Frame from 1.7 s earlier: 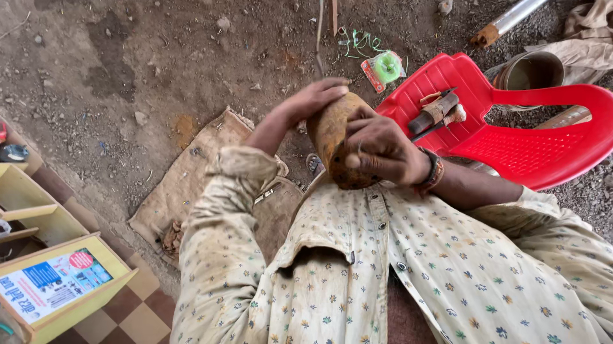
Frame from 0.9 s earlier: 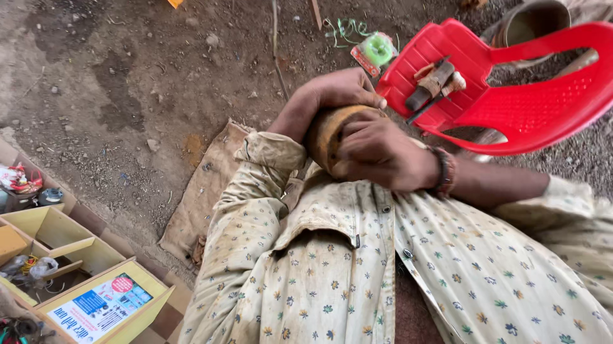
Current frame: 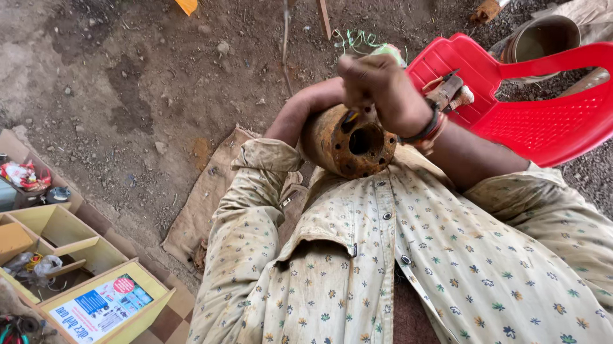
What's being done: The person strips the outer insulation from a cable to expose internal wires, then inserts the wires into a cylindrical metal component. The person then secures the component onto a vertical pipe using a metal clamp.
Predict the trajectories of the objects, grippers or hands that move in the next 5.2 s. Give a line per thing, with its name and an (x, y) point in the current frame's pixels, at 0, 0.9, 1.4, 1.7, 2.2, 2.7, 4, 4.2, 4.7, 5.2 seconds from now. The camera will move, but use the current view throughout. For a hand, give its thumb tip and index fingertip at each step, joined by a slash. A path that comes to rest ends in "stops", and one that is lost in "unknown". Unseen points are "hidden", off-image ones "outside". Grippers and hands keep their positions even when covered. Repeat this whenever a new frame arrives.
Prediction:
rusty cylindrical metal housing: (347, 141) (367, 143) (365, 144) (358, 145) (357, 161) (375, 147) (362, 156) (352, 156) (348, 145) (358, 128)
flat grey cable with colored wires: (285, 53) (280, 81) (301, 74) (300, 70) (284, 65) (294, 34) (301, 66) (292, 74) (306, 112) (323, 82)
left hand: (365, 105)/(363, 107) (369, 132)/(372, 103) (360, 117)/(366, 112) (341, 111)/(350, 105) (328, 108)/(340, 106) (347, 97)/(361, 100) (344, 134)/(347, 110) (325, 128)/(338, 105) (241, 124)/(308, 88) (233, 111)/(317, 68)
right hand: (337, 74)/(348, 98) (352, 97)/(368, 114) (335, 70)/(324, 81) (346, 91)/(336, 105) (353, 96)/(336, 107) (383, 98)/(363, 96) (373, 130)/(341, 122) (358, 129)/(315, 122) (352, 124)/(325, 115) (357, 86)/(342, 88)

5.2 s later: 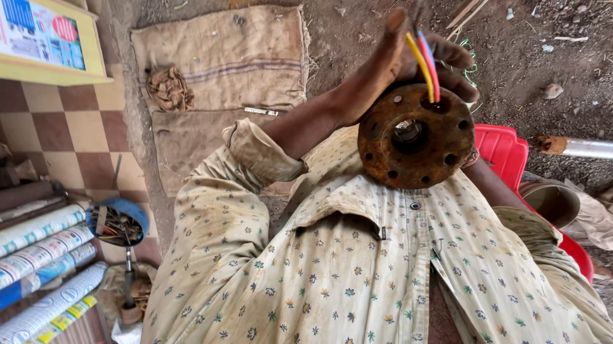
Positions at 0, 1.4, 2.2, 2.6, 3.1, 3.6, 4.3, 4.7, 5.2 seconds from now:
rusty cylindrical metal housing: (415, 134) (408, 153) (402, 164) (409, 152) (416, 149) (423, 152) (386, 106) (336, 148) (304, 166)
flat grey cable with colored wires: (425, 65) (451, 55) (431, 36) (461, 51) (517, 29) (545, 18) (325, 159) (281, 229) (241, 238)
left hand: (383, 23)/(465, 64) (427, 109)/(456, 110) (426, 161)/(452, 144) (421, 159)/(441, 148) (413, 155)/(431, 147) (430, 145)/(443, 144) (162, 262)/(206, 253) outside outside
right hand: (442, 98)/(430, 86) (419, 121)/(413, 95) (415, 113)/(408, 98) (413, 120)/(411, 97) (454, 108)/(419, 114) (447, 80)/(402, 91) (428, 64)/(409, 80) (359, 97)/(355, 119) (324, 124)/(320, 141)

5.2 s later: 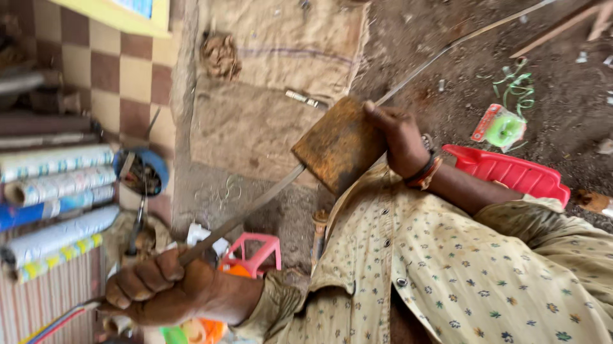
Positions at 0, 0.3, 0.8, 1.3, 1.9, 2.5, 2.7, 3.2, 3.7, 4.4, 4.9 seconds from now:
rusty cylindrical metal housing: (340, 145) (315, 154) (327, 167) (348, 208) (347, 200) (356, 199) (361, 197) (365, 168) (387, 182) (489, 118) (459, 142)
flat grey cable with colored wires: (263, 199) (364, 108) (352, 121) (378, 152) (398, 163) (391, 152) (400, 143) (465, 83) (491, 108) (570, 39) (544, 60)
left hand: (99, 304)/(140, 304) (150, 249)/(166, 254) (299, 159)/(320, 161) (344, 168)/(359, 188) (340, 162)/(351, 184) (353, 159)/(366, 180) (355, 159)/(370, 179) (400, 148)/(411, 172) (391, 139)/(409, 164) (480, 66)/(506, 95) (465, 87)/(480, 125)
right hand: (371, 108)/(362, 125) (331, 136)/(331, 142) (321, 180)/(337, 184) (409, 134)/(396, 146) (429, 117)/(423, 117) (429, 101)/(421, 104) (421, 113)/(421, 110) (395, 136)/(399, 123) (426, 150)/(419, 149) (560, 105)/(562, 89) (407, 166)/(399, 159)

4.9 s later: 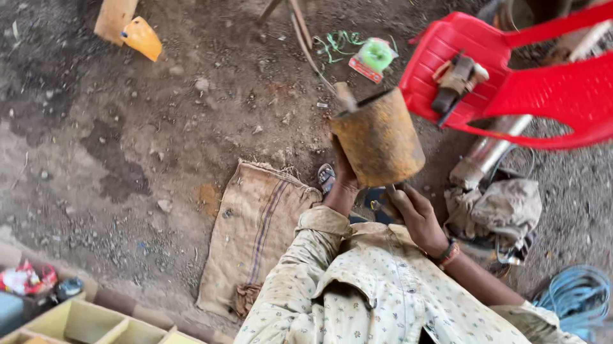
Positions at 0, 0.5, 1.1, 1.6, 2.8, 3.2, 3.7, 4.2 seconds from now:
rusty cylindrical metal housing: (377, 139) (389, 202) (407, 257) (408, 261) (404, 274) (397, 270) (394, 264) (394, 265)
flat grey cable with colored wires: (321, 75) (342, 144) (353, 196) (362, 207) (339, 174) (320, 147) (316, 145) (322, 153)
left hand: (328, 131)/(364, 117) (347, 182)/(381, 175) (376, 231)/(410, 231) (378, 230)/(416, 231) (374, 241)/(375, 244) (378, 227)/(369, 242) (406, 235)/(380, 235) (398, 242)/(373, 237)
right hand: (396, 197)/(387, 199) (413, 263)/(416, 273) (436, 318)/(439, 332) (454, 328)/(454, 337) (415, 305)/(413, 310) (412, 293)/(413, 294) (413, 285)/(414, 294) (407, 298)/(410, 300)

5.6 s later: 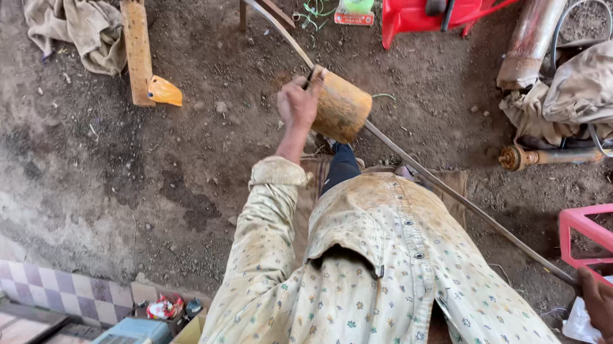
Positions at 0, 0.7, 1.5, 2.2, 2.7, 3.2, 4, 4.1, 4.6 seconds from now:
rusty cylindrical metal housing: (339, 105) (326, 68) outside (261, 14) (276, 35) (257, 21) (248, 8) (250, 7) (242, 4)
flat grey cable with colored wires: (431, 178) (293, 34) (337, 65) (259, 12) (295, 54) stops
left hand: (326, 76)/(317, 82) (319, 33)/(313, 48) outside outside (235, 49)/(266, 44) (211, 31)/(251, 37) (201, 23)/(243, 25) (201, 24)/(243, 28) (192, 17)/(236, 19)
right hand: (555, 264)/(557, 260) (376, 119)/(383, 129) (365, 41)/(373, 73) outside/(276, 20) outside/(276, 16) outside/(261, 3) outside outside outside

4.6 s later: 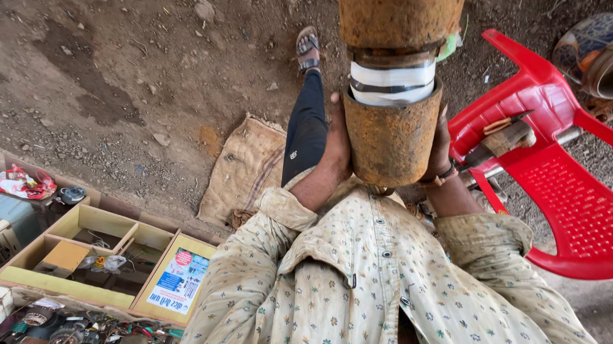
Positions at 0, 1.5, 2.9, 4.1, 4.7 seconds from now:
rusty cylindrical metal housing: (392, 139) (394, 124) (381, 111) (377, 108) (382, 107)
flat grey cable with colored wires: (385, 191) (385, 191) (375, 172) (378, 174) (383, 172)
left hand: (331, 100)/(361, 98) (334, 83)/(360, 86) (328, 71)/(372, 70) (320, 70)/(368, 64) (328, 65)/(376, 61)
right hand: (446, 110)/(406, 95) (453, 96)/(411, 78) (392, 174)/(385, 158) (397, 167)/(386, 175) (401, 164)/(391, 181)

